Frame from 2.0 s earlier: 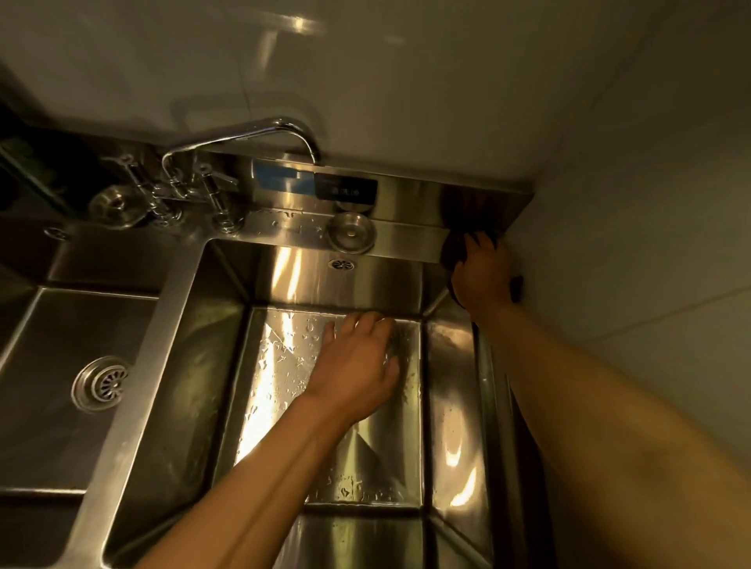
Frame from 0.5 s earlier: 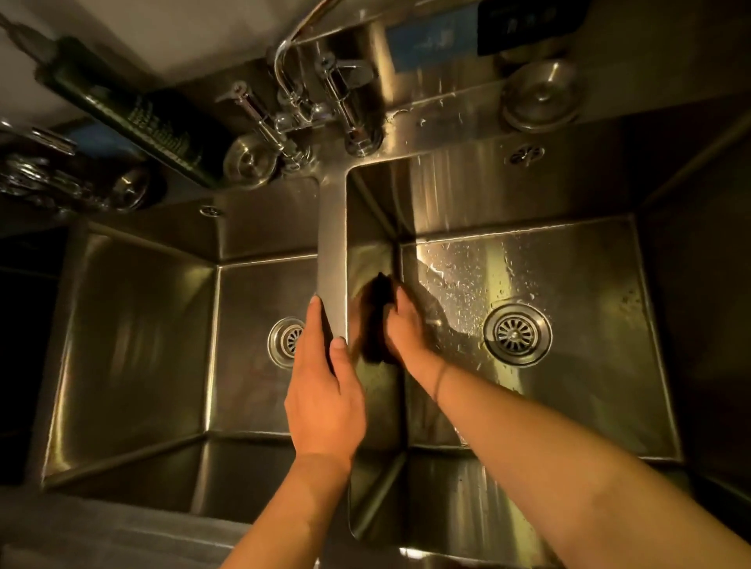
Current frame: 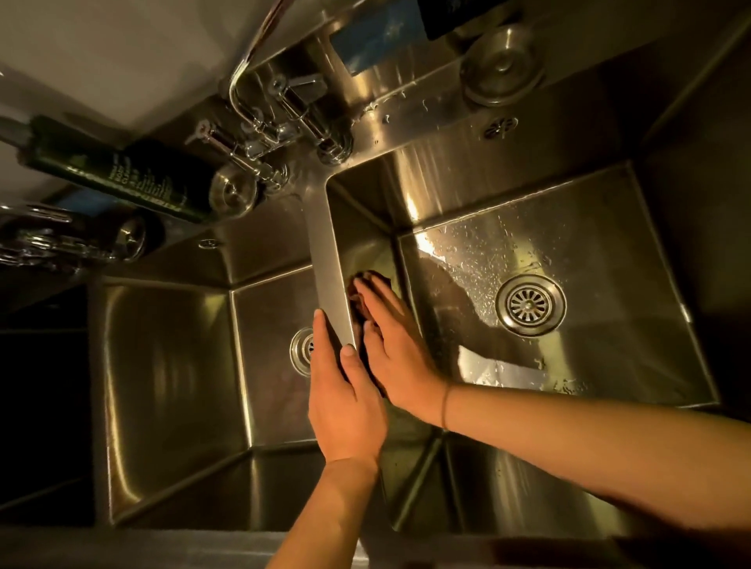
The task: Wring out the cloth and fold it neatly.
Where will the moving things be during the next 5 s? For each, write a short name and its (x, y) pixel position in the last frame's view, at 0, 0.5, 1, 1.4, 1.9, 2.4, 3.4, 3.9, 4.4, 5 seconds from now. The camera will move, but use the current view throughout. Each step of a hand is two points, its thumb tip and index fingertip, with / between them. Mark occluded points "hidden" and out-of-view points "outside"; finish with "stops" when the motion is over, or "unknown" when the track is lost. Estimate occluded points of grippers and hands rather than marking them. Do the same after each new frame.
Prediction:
dark reddish-brown cloth: (368, 307) (380, 360) (390, 406) (375, 300) (409, 204) (520, 169) (507, 458) (483, 464) (503, 461) (611, 429)

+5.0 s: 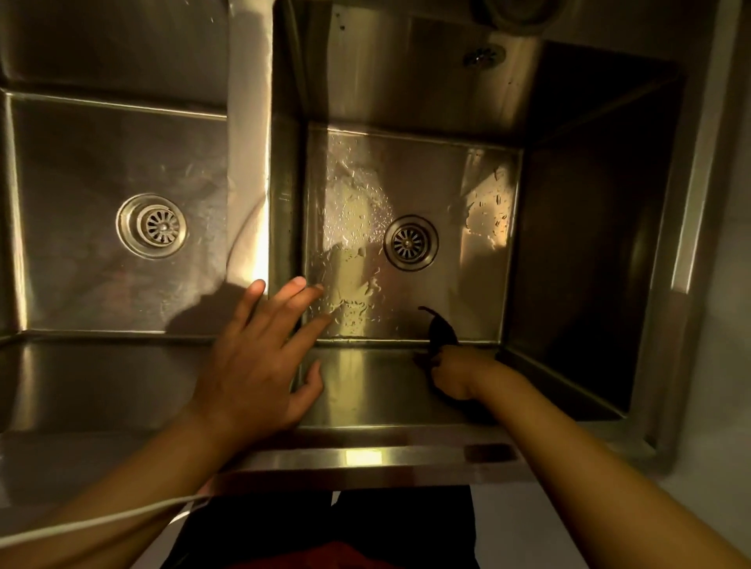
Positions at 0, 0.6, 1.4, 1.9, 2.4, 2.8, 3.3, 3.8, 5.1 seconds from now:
dark reddish-brown cloth: (446, 352) (357, 347) (587, 355) (531, 297) (559, 158) (539, 295) (471, 307) (468, 272) (454, 269)
left hand: (317, 356)/(325, 308) (299, 358)/(324, 310) (451, 373)/(443, 355) (525, 367)/(502, 346) (533, 373)/(505, 355) (521, 371)/(505, 363) (471, 341)/(446, 281) (494, 323)/(491, 282) (433, 282)/(441, 282)
right hand: (433, 371)/(426, 360) (353, 358)/(343, 346) (558, 371)/(551, 360) (534, 339)/(527, 312) (569, 207)/(556, 178) (536, 342)/(522, 316) (496, 326)/(480, 319) (478, 262)/(464, 237) (455, 238)/(454, 249)

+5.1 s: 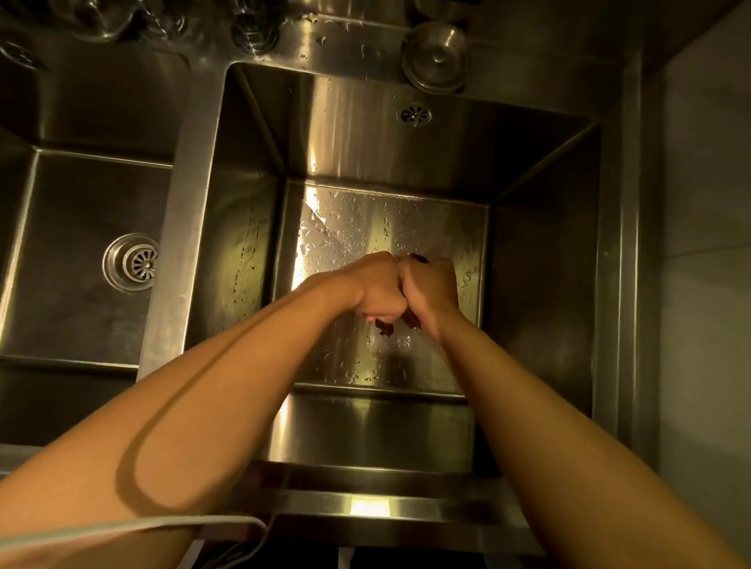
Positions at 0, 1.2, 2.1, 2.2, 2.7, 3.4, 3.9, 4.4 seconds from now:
dark reddish-brown cloth: (399, 303) (391, 289) (335, 265) (331, 247) (323, 258) (320, 282) (314, 268) (438, 242)
left hand: (377, 315)/(385, 315) (385, 322)/(375, 289) (281, 258)/(273, 247) (289, 256)/(286, 231) (255, 226)/(228, 157) (244, 224)/(210, 146) (242, 231)/(211, 147) (237, 237)/(211, 146)
right hand: (402, 273)/(398, 282) (387, 285)/(397, 243) (358, 276)/(367, 247) (354, 264)/(358, 237) (328, 284)/(342, 245) (301, 332)/(290, 286) (313, 305)/(299, 294) (424, 260)/(436, 225)

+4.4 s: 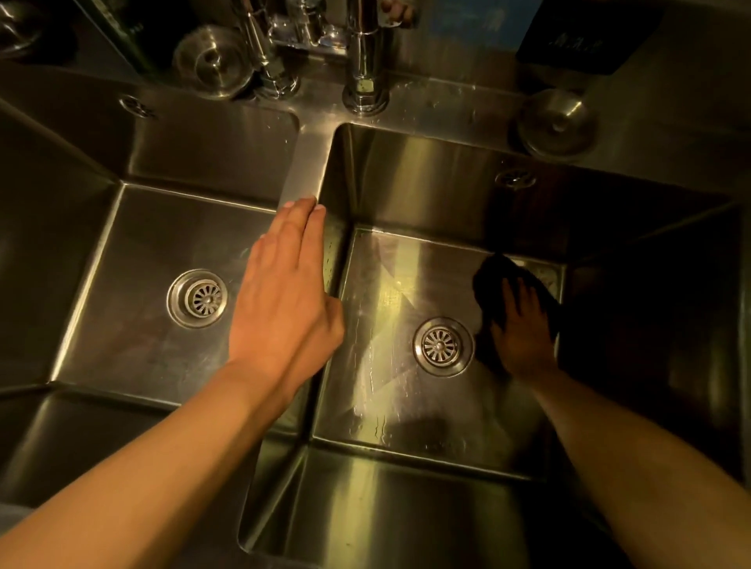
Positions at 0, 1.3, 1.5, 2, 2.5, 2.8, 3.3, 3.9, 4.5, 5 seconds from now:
dark reddish-brown cloth: (512, 303) (510, 375) (467, 412) (387, 313) (521, 344) (488, 408) (365, 351) (518, 350) (361, 350) (371, 316)
right hand: (495, 321)/(509, 284) (503, 395)/(505, 352) (482, 451)/(445, 414) (388, 335)/(357, 308) (515, 363)/(530, 317) (497, 449)/(464, 401) (372, 379)/(345, 366) (508, 371)/(522, 328) (407, 337)/(410, 310) (360, 349)/(351, 311)

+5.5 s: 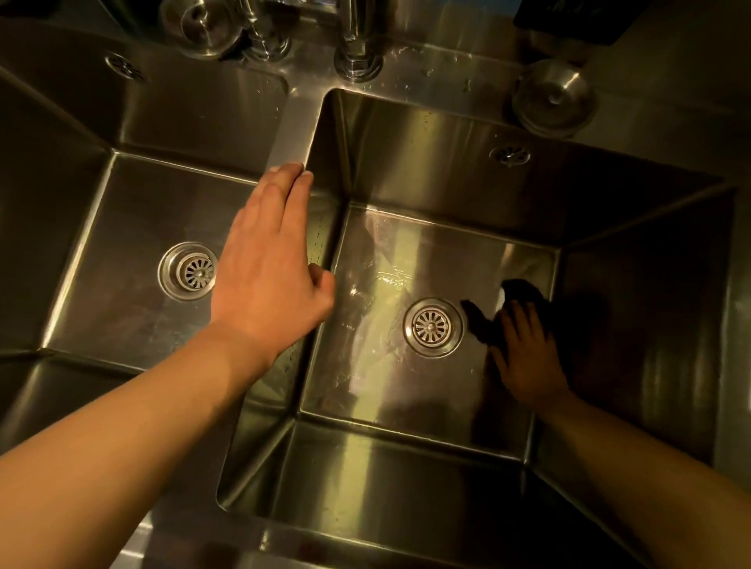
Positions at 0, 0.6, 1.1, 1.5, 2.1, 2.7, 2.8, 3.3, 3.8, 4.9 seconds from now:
dark reddish-brown cloth: (516, 323) (344, 361) (512, 291) (484, 386) (369, 376) (405, 291) (409, 270) hidden hidden hidden
left hand: (320, 267)/(300, 173) (320, 267)/(300, 174) (318, 268)/(299, 173) (322, 270)/(301, 175) (327, 278)/(304, 178) (198, 231)/(206, 162) (127, 214)/(146, 119) unknown
right hand: (493, 345)/(505, 312) (343, 383)/(317, 367) (494, 313)/(507, 285) (459, 399)/(475, 377) (331, 337)/(353, 352) (382, 254)/(402, 212) (375, 231)/(401, 163) unknown

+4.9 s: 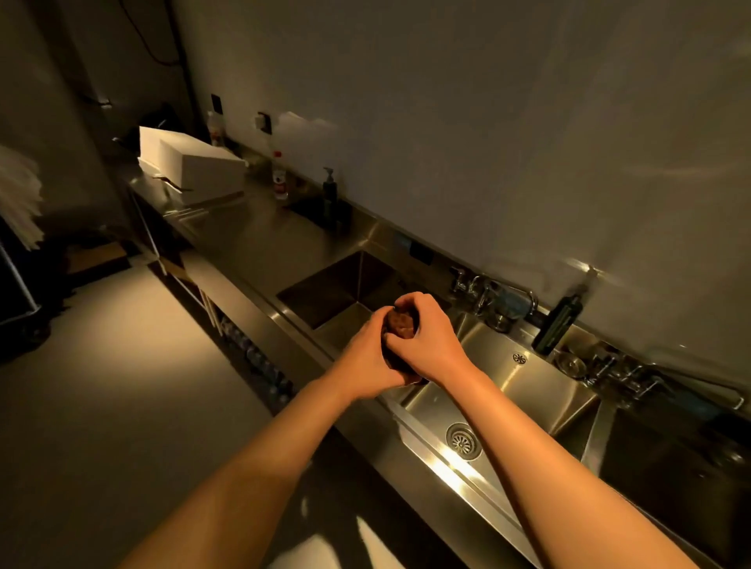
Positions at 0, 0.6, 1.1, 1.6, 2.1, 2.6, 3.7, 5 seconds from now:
dark reddish-brown cloth: (400, 332) (415, 314) (431, 283) (439, 274) (436, 262) (475, 272) (475, 248) (479, 266)
left hand: (423, 378)/(402, 309) (409, 330)/(407, 299) (428, 290)/(423, 265) (441, 299)/(440, 255) (427, 263)/(441, 247) (456, 264)/(470, 246) (467, 209)/(470, 206) (463, 254)/(459, 250)
right hand: (385, 336)/(395, 303) (396, 310)/(411, 280) (422, 274)/(424, 269) (429, 272)/(434, 264) (425, 254)/(454, 254) (492, 288)/(507, 272) (519, 256)/(513, 242) (511, 232)/(518, 246)

